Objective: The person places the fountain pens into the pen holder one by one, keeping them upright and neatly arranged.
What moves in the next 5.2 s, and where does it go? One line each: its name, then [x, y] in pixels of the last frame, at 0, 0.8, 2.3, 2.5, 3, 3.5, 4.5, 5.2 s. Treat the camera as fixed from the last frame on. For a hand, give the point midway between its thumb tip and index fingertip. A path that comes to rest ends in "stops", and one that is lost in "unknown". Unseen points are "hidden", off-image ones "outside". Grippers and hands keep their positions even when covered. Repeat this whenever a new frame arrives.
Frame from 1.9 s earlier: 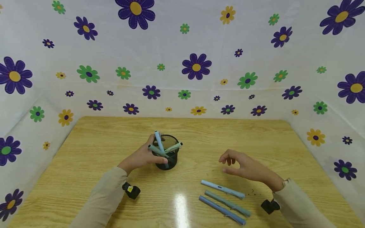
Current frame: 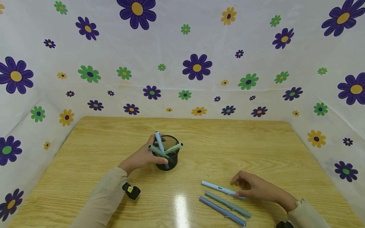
light blue fountain pen: [224, 189] [223, 189] [223, 191] [224, 191] [225, 187] [226, 184] [226, 171] [225, 154]
right hand: [234, 186] [233, 189] [233, 190] [233, 190] [234, 183] [235, 179] [231, 166] [229, 149]

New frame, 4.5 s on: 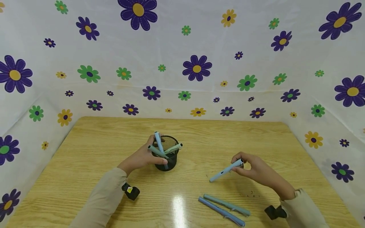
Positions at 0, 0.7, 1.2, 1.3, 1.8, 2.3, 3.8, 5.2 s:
light blue fountain pen: [226, 171] [225, 154] [214, 144] [212, 143] [195, 139] [184, 140] [165, 155] [165, 155]
right hand: [231, 165] [229, 149] [218, 140] [216, 138] [199, 134] [187, 135] [195, 142] [222, 173]

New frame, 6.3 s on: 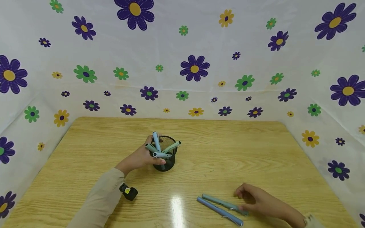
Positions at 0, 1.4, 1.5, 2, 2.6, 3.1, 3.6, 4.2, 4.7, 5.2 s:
gray-green fountain pen: [225, 204] [225, 204] [225, 204] [225, 205] [227, 199] [228, 193] [229, 188] [228, 181] [227, 169] [216, 158]
right hand: [237, 198] [238, 208] [238, 208] [238, 205] [240, 196] [240, 188] [238, 182] [233, 175] [231, 162] [220, 151]

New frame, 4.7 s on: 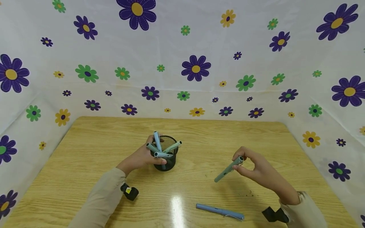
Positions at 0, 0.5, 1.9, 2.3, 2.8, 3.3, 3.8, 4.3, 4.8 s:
gray-green fountain pen: [229, 170] [217, 159] [185, 140] [180, 140] [177, 145] [174, 148] [171, 152] [167, 156] [167, 156]
right hand: [232, 162] [222, 151] [189, 132] [183, 132] [180, 136] [177, 140] [179, 145] [189, 146] [199, 155]

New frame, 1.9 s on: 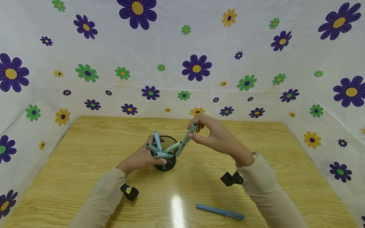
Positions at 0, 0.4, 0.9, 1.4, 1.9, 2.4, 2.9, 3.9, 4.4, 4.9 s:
gray-green fountain pen: [186, 141] [181, 140] [178, 145] [174, 148] [172, 152] [167, 156] stops
right hand: [189, 133] [184, 132] [180, 137] [177, 140] [179, 146] [189, 146] [199, 155] [224, 181] [230, 192] [233, 200]

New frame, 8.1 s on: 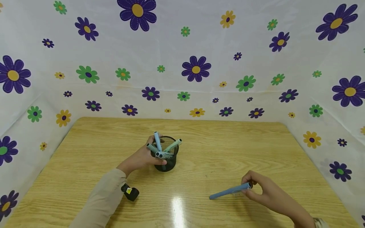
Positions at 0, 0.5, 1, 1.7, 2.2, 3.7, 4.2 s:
darker blue fountain pen: [230, 191] [229, 184] [228, 175] [218, 159] [210, 147] [177, 143] [175, 146]
right hand: [241, 186] [238, 178] [237, 169] [227, 152] [218, 140] [183, 136] [181, 139]

